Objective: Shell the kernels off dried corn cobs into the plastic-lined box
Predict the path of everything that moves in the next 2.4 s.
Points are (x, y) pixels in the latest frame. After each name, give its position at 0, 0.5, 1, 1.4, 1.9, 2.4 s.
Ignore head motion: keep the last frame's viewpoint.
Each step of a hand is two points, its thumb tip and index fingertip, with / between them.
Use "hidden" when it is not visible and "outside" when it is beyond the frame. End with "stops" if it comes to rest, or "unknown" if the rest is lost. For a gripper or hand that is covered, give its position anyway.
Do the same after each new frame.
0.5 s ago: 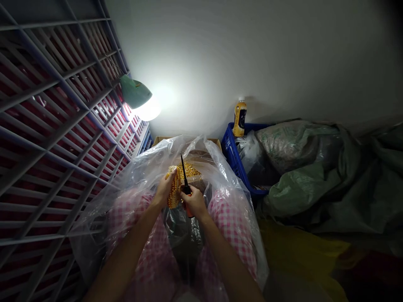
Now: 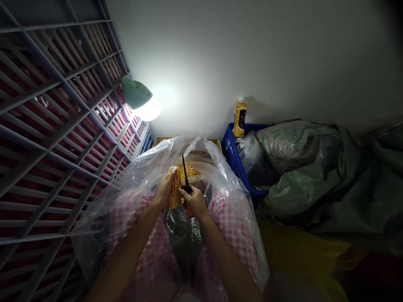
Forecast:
yellow dried corn cob: (174, 188) (175, 188) (175, 189) (173, 184) (185, 179) (194, 173)
screwdriver with orange and black handle: (188, 188) (191, 186) (187, 189) (188, 190) (191, 191) (197, 195)
left hand: (176, 169)/(180, 176) (178, 170)/(182, 177) (182, 172)/(182, 177) (167, 167)/(175, 172) (173, 166)/(188, 168) (187, 193)/(188, 212)
right hand: (180, 189)/(180, 189) (183, 188)/(182, 188) (181, 191)/(180, 194) (177, 189)/(179, 188) (178, 191)/(186, 184) (189, 185)/(194, 181)

